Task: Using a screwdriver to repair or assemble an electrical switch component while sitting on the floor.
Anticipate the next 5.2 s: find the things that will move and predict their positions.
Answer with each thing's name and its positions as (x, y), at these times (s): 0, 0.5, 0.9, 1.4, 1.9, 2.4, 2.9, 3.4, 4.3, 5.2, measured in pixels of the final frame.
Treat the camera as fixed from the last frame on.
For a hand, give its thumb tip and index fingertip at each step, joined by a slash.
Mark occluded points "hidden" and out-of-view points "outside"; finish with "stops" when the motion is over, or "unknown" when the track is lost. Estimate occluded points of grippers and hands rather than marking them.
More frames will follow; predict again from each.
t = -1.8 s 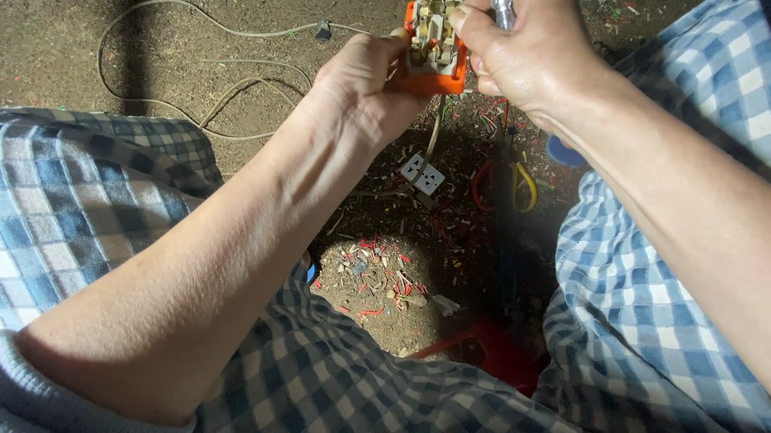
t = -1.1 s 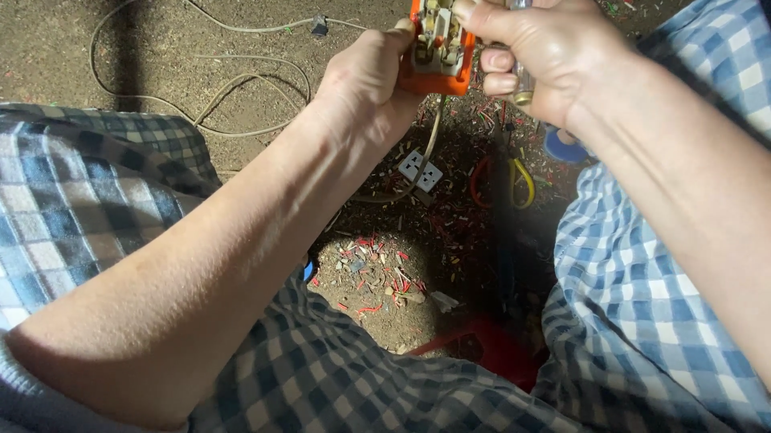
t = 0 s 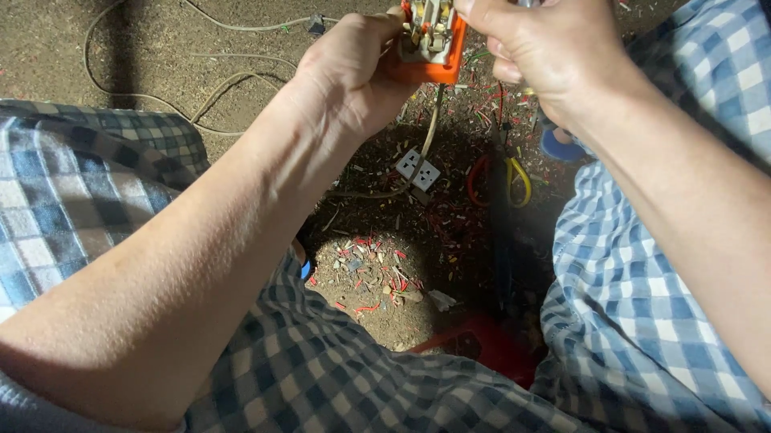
orange electrical socket box: (429, 36) (428, 33) (425, 34) (422, 28) (439, 32) (450, 26) (448, 25) (446, 34) stops
clear-handled tester screwdriver: (528, 4) (513, 7) (510, 8) (522, 86) (510, 82) (517, 80) (516, 79) (514, 80) (507, 75) (516, 74)
left hand: (389, 17)/(416, 18) outside outside outside (401, 15)/(424, 16) (400, 17)/(418, 20) (402, 21)/(432, 25) (407, 26)/(433, 27) outside/(429, 1) outside/(426, 8)
right hand: (467, 6)/(471, 12) outside/(485, 34) outside/(481, 25) outside/(466, 13) (468, 15)/(455, 24) (486, 26)/(469, 22) (485, 17)/(469, 17) (473, 17)/(462, 26) (467, 10)/(456, 9) (469, 6)/(460, 6)

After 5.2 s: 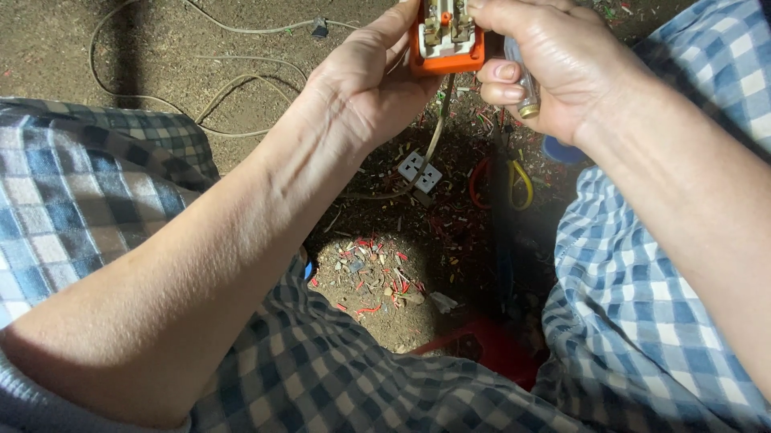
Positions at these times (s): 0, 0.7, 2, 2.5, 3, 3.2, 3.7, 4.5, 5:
orange electrical socket box: (447, 30) (446, 32) (454, 28) (456, 28) (456, 28) (452, 33) (436, 13) (452, 32) (453, 46)
clear-handled tester screwdriver: (520, 76) (521, 78) (520, 82) (520, 85) (514, 83) (509, 84) (509, 77) (507, 97) (508, 112)
left hand: outside/(431, 9) (407, 3)/(434, 13) (403, 8)/(436, 10) (415, 7)/(448, 2) (414, 10)/(444, 13) (412, 4)/(434, 14) outside (407, 7)/(430, 23) (416, 19)/(443, 37)
right hand: (475, 7)/(465, 7) (474, 18)/(463, 11) (480, 21)/(468, 22) (479, 26)/(463, 34) (480, 23)/(459, 39) (474, 26)/(451, 41) (486, 19)/(443, 23) (473, 54)/(453, 52) (471, 66)/(453, 65)

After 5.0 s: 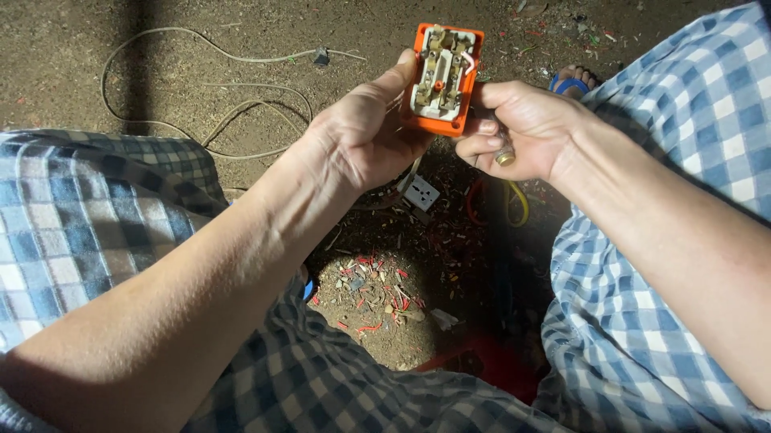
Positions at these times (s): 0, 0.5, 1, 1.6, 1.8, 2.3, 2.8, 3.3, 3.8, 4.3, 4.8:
orange electrical socket box: (443, 79) (435, 72) (428, 54) (440, 53) (440, 53) (440, 55) (438, 58) (431, 60) (436, 61) (429, 66) (428, 76)
clear-handled tester screwdriver: (498, 138) (498, 123) (503, 109) (510, 106) (509, 106) (510, 106) (505, 110) (499, 111) (497, 111) (492, 118) (500, 139)
left hand: (407, 56)/(434, 71) (396, 58)/(424, 63) (381, 31)/(418, 41) (394, 38)/(414, 43) (398, 33)/(416, 41) (396, 30)/(415, 37) (405, 28)/(416, 36) (389, 47)/(412, 53) (402, 59)/(421, 57) (392, 53)/(419, 52) (397, 58)/(394, 54)
right hand: (461, 97)/(444, 96) (466, 77)/(449, 90) (452, 49)/(440, 65) (465, 40)/(448, 60) (466, 40)/(451, 59) (461, 42)/(454, 57) (461, 50)/(450, 56) (463, 38)/(443, 57) (456, 50)/(447, 61) (446, 68)/(435, 74) (447, 85)/(444, 82)

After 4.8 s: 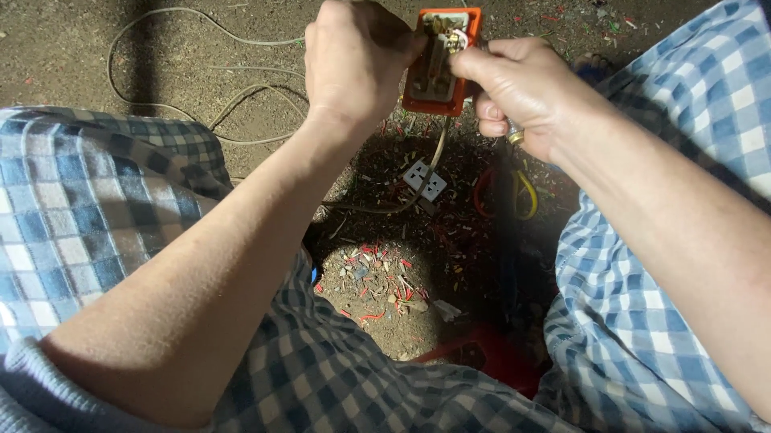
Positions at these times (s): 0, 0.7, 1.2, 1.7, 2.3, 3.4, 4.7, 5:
orange electrical socket box: (440, 61) (440, 67) (440, 57) (436, 81) (440, 60) (440, 65) (437, 79) (422, 85)
clear-handled tester screwdriver: (512, 129) (512, 134) (501, 111) (513, 140) (504, 100) (505, 105) (508, 109) (504, 137)
left hand: (408, 42)/(405, 38) (398, 45)/(402, 46) (401, 29)/(397, 31) (410, 63)/(400, 47) (395, 45)/(404, 30) (399, 48)/(404, 39) (391, 58)/(402, 49) (399, 69)/(378, 64)
right hand: (459, 70)/(456, 68) (463, 76)/(455, 78) (456, 53)/(458, 66) (457, 88)/(455, 98) (462, 55)/(465, 57) (461, 60)/(466, 64) (451, 68)/(449, 93) (444, 101)/(441, 109)

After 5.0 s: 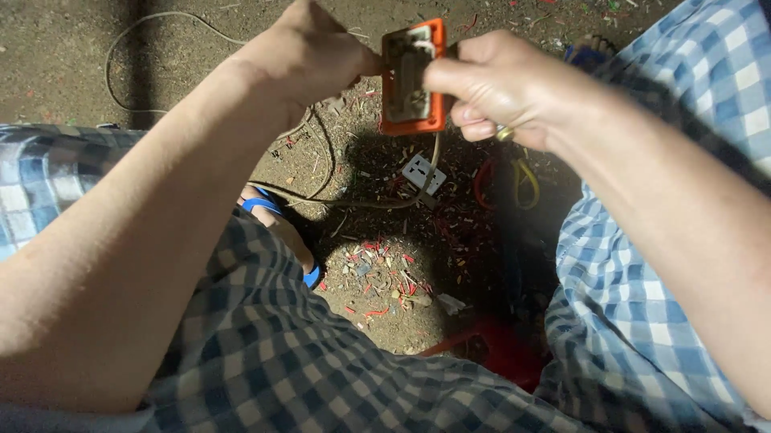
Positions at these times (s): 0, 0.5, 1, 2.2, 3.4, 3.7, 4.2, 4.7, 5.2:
orange electrical socket box: (413, 78) (416, 94) (417, 84) (429, 83) (421, 83) (425, 81) (430, 76) (435, 81) (427, 88)
clear-handled tester screwdriver: (501, 130) (455, 79) (509, 127) (521, 124) (507, 112) (508, 113) (510, 104) (510, 101) (504, 114)
left hand: (389, 62)/(368, 58) (377, 78)/(377, 66) (367, 74)/(381, 63) (375, 85)/(380, 74) (378, 70)/(373, 83) (392, 74)/(376, 75) (374, 84)/(389, 55) (394, 78)/(396, 72) (400, 85)/(387, 80)
right hand: (437, 94)/(434, 102) (432, 99)/(436, 107) (435, 77)/(445, 94) (445, 81)/(455, 100) (441, 77)/(443, 96) (442, 76)/(442, 94) (448, 67)/(452, 86) (454, 70)/(464, 90) (443, 82)/(447, 97)

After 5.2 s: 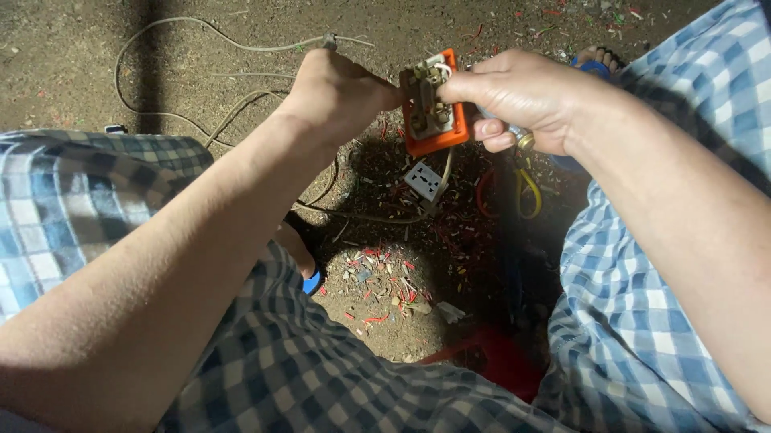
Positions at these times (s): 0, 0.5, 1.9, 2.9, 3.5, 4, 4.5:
orange electrical socket box: (434, 102) (433, 86) (431, 97) (428, 98) (426, 99) (420, 107) (419, 107)
clear-handled tester screwdriver: (510, 129) (506, 129) (508, 146) (511, 144) (505, 141) (498, 150) (499, 152)
left hand: (407, 100)/(395, 95) (393, 64)/(387, 50) (425, 74)/(406, 89) (399, 78)/(397, 117) (390, 79)/(388, 107) (393, 78)/(389, 114) (392, 77)/(397, 117)
right hand: (450, 97)/(453, 111) (459, 81)/(451, 95) (452, 97)/(449, 99) (444, 98)/(451, 109) (442, 101)/(448, 114) (432, 108)/(441, 123) (432, 108)/(440, 119)

